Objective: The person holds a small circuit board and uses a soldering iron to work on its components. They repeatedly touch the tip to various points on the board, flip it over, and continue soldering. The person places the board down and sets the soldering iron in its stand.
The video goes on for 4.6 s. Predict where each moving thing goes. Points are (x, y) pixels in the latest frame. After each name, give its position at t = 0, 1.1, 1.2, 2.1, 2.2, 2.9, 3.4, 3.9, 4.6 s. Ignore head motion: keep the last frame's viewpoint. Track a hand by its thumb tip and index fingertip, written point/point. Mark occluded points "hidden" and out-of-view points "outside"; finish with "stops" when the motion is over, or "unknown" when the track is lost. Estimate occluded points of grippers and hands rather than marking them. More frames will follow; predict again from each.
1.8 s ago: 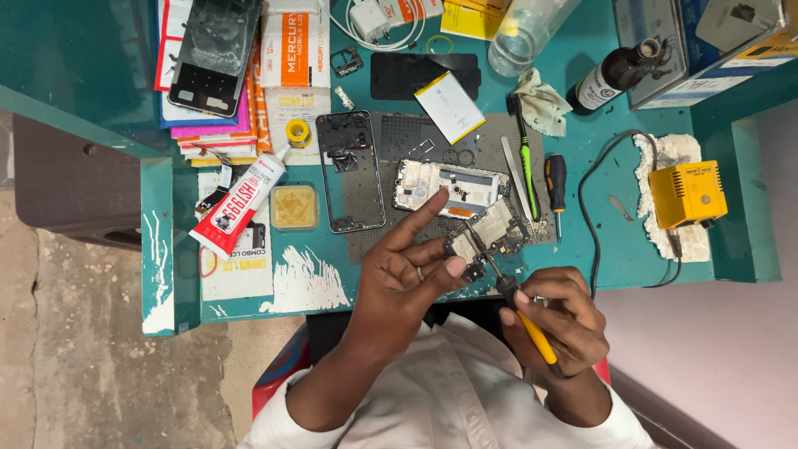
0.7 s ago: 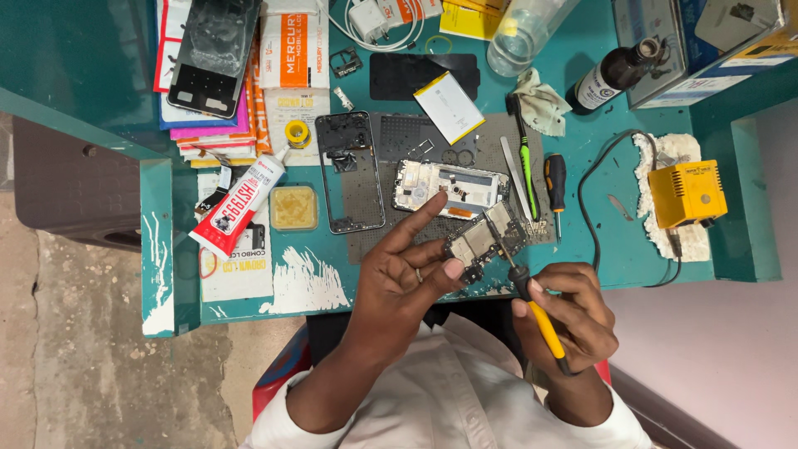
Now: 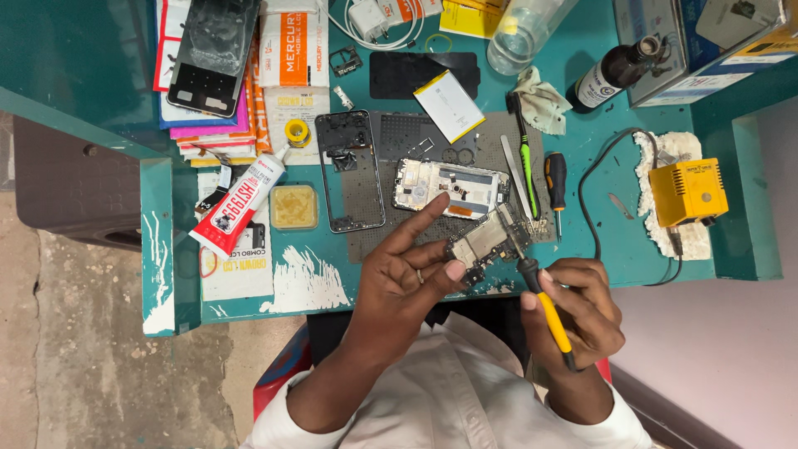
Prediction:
small phone circuit board: (485, 238) (484, 236) (484, 236) (486, 232) (486, 232) (485, 231) (482, 229) (464, 232) (423, 259)
yellow-handled soldering iron: (536, 286) (533, 286) (534, 286) (513, 300) (511, 301) (505, 305) (504, 300) (564, 304) (604, 287)
left hand: (461, 269)/(446, 199) (459, 263)/(438, 194) (461, 264)/(439, 191) (432, 244)/(437, 191) (426, 240)/(436, 191) (393, 238)/(428, 190) (452, 253)/(428, 188) (443, 250)/(417, 191) (419, 261)/(420, 248)
right hand: (521, 288)/(540, 274) (520, 291)/(539, 275) (520, 291)/(542, 276) (496, 305)/(519, 291) (495, 306)/(516, 296) (493, 312)/(507, 300) (488, 305)/(508, 290) (555, 314)/(573, 288) (607, 295)/(612, 276)

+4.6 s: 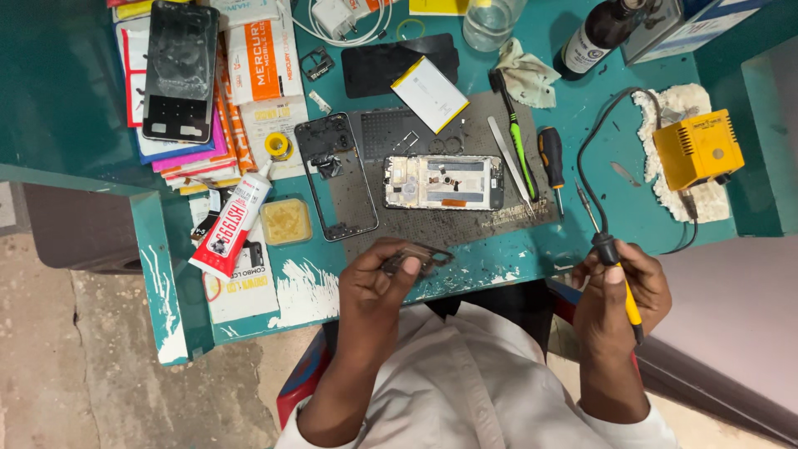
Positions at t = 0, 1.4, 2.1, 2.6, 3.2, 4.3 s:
small phone circuit board: (420, 258) (414, 272) (438, 235) (430, 238) stops
yellow-handled soldering iron: (612, 264) (600, 262) (603, 263) (605, 237) (725, 142) (723, 127)
left hand: (416, 261)/(416, 247) (423, 281)/(416, 278) (444, 253)/(444, 247) (445, 262)/(434, 227) (439, 257)/(426, 234) (438, 259)/(425, 234)
right hand: (617, 272)/(620, 251) (605, 268)/(606, 251) (607, 270)/(608, 253) (624, 242)/(623, 245) (767, 189)/(731, 172) (749, 172)/(724, 162)

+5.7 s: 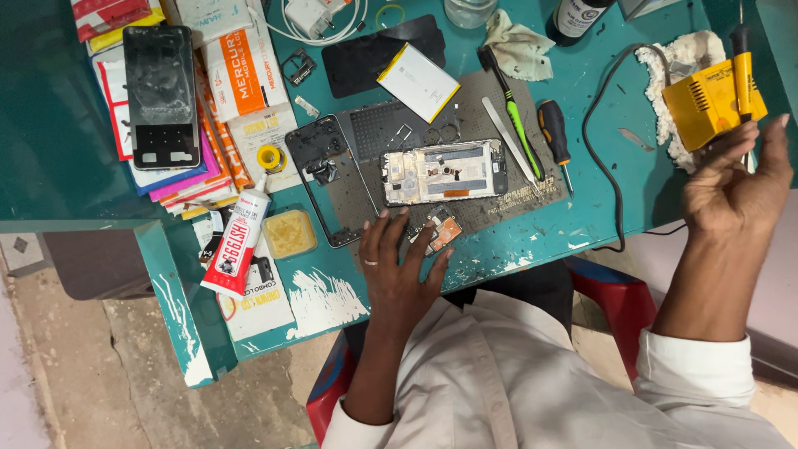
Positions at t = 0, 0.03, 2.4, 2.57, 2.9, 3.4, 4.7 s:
left hand: (448, 251)/(431, 228) (448, 251)/(431, 228) (446, 244)/(427, 220) (445, 243)/(427, 219) (446, 242)/(425, 218) (428, 382)/(428, 368) (414, 401)/(425, 407)
right hand: (788, 115)/(744, 116) (790, 116)/(742, 116) outside outside outside outside (540, 386)/(554, 394)

